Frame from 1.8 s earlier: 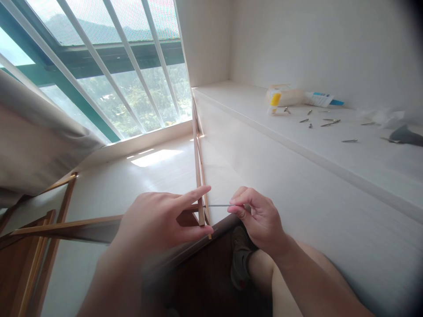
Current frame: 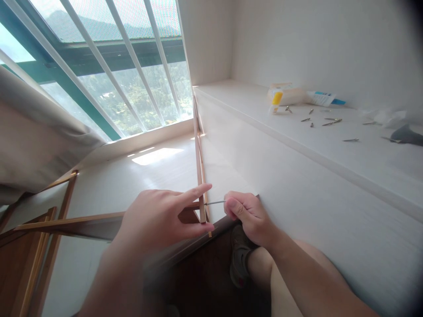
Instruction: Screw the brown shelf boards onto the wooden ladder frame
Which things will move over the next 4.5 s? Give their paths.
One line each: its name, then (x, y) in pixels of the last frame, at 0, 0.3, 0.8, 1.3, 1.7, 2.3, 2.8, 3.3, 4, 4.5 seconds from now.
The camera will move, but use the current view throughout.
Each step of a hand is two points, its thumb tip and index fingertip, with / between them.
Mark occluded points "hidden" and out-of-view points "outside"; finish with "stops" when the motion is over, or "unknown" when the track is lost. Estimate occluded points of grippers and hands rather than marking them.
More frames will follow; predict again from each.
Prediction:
right hand: (229, 200)/(236, 219) (231, 200)/(233, 217) (237, 196)/(237, 215) (231, 203)/(232, 218) (230, 204)/(230, 216) (228, 202)/(228, 210) (227, 203)/(243, 216) (228, 198)/(244, 220) (228, 203)/(229, 212) (226, 202)/(229, 212)

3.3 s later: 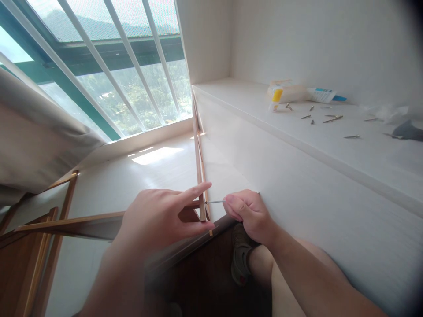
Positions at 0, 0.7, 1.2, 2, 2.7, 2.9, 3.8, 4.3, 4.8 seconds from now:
right hand: (228, 196)/(244, 218) (228, 201)/(230, 211) (226, 201)/(230, 210) (228, 199)/(225, 206) (227, 202)/(234, 215) (226, 200)/(237, 225) (227, 202)/(233, 212) (226, 202)/(229, 210) (226, 196)/(237, 221)

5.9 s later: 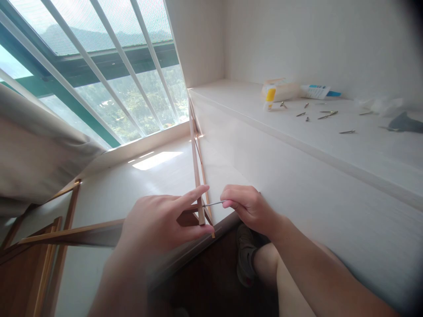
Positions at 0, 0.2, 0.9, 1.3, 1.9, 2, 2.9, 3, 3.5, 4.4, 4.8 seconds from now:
small metal hex key: (215, 203) (215, 204) (215, 204) (225, 196) (216, 203) stops
right hand: (224, 204)/(227, 212) (224, 204)/(229, 213) (224, 198)/(236, 225) (237, 190)/(243, 216) (225, 204)/(232, 216) (225, 204)/(230, 214) (224, 205)/(230, 215) (223, 204)/(228, 212) (224, 206)/(228, 213) (225, 199)/(239, 227) (225, 199)/(237, 228)

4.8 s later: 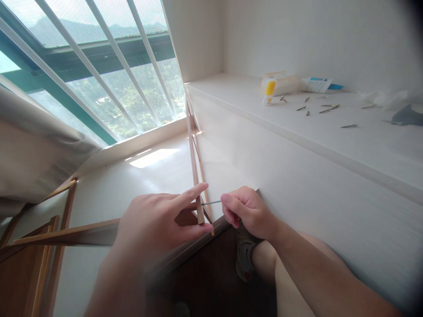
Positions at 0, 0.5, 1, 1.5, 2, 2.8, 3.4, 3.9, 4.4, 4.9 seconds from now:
small metal hex key: (213, 203) (215, 202) (216, 203) (215, 202) (214, 202) (221, 196) (214, 201) (214, 202) (219, 198) (214, 201)
right hand: (222, 197)/(235, 226) (226, 200)/(233, 210) (223, 203)/(228, 211) (224, 202)/(228, 210) (224, 203)/(222, 207) (230, 195)/(234, 209) (224, 202)/(225, 209) (222, 201)/(227, 212) (227, 197)/(232, 211) (224, 203)/(226, 209)

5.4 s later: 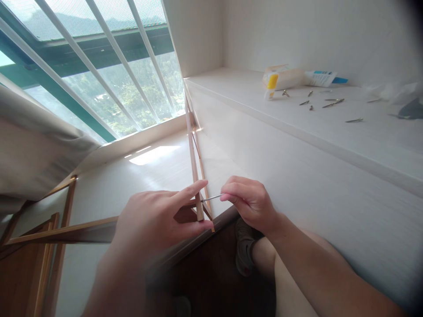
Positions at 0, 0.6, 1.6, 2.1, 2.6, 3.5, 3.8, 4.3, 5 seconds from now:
right hand: (223, 198)/(224, 205) (227, 192)/(234, 210) (223, 199)/(227, 208) (223, 197)/(234, 215) (224, 200)/(231, 210) (222, 198)/(230, 212) (223, 195)/(233, 216) (224, 198)/(233, 213) (223, 199)/(226, 208)

